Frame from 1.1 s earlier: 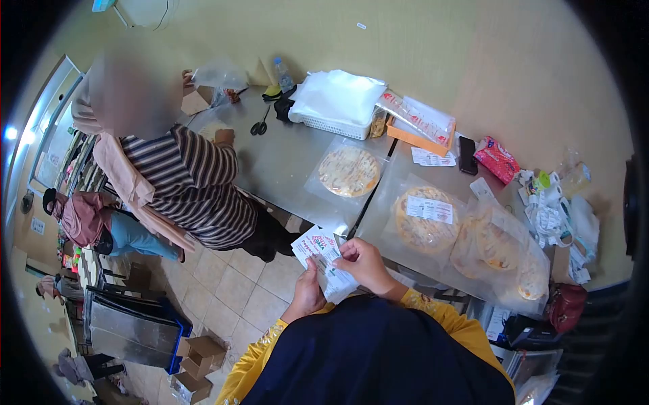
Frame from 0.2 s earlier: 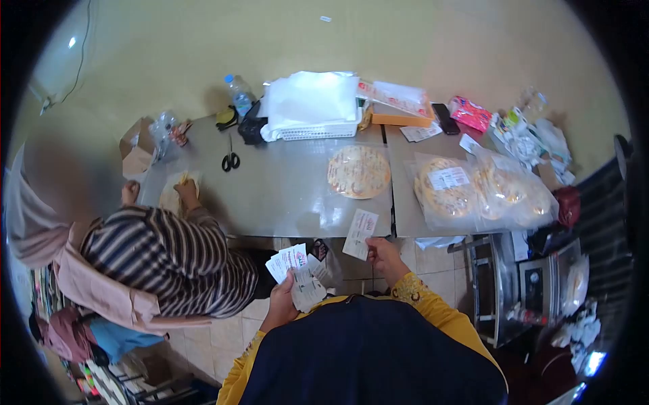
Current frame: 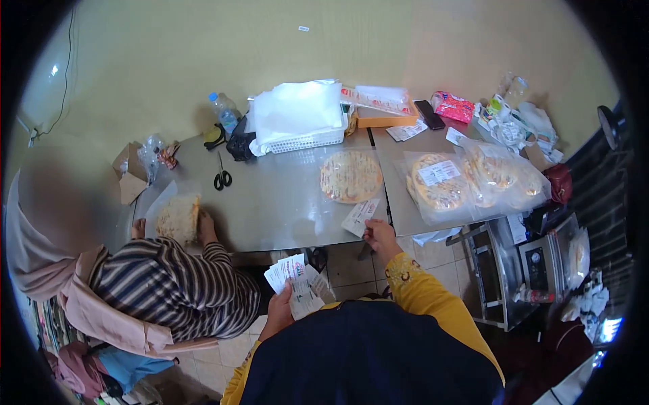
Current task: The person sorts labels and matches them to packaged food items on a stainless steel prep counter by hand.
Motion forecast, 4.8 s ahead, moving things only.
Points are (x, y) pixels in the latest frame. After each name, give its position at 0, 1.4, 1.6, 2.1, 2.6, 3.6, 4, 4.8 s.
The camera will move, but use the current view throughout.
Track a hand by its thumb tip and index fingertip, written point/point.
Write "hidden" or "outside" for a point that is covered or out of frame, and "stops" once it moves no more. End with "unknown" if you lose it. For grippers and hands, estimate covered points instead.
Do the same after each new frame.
stack of printed white labels: (296, 285) (312, 248) (317, 243) (318, 242) (313, 258) (341, 286) (379, 283) (531, 243)
single printed white label: (361, 217) (348, 186) (354, 178) (347, 173) (343, 168) (449, 169) stops
pizza in clear plastic bag: (351, 176) (351, 176) (351, 176) (349, 173) (350, 173) (440, 181) stops
left hand: (286, 283)/(298, 280) (303, 248)/(315, 248) (309, 243)/(320, 244) (312, 243)/(323, 244) (319, 240)/(327, 243) (332, 279)/(343, 282) (372, 282)/(381, 283) (534, 234)/(534, 236)
right hand: (366, 222)/(368, 222) (347, 190)/(345, 191) (354, 183)/(354, 182) (349, 179)/(348, 178) (347, 182)/(346, 181) (464, 181)/(458, 180) (432, 246)/(425, 245) (548, 248)/(550, 243)

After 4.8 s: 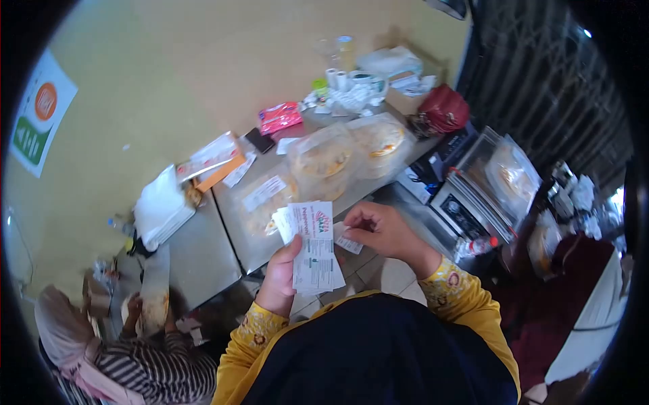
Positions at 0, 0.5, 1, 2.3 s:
stack of printed white labels: (309, 246) (252, 273) (181, 302) (233, 281)
small printed white label: (349, 242) (283, 261) (196, 301) (248, 257)
left hand: (296, 238)/(324, 230) (233, 262)/(261, 251) (168, 294)/(186, 285) (228, 285)/(247, 267)
right hand: (349, 237)/(350, 228) (280, 255)/(277, 250) (203, 295)/(192, 296) (237, 289)/(246, 282)

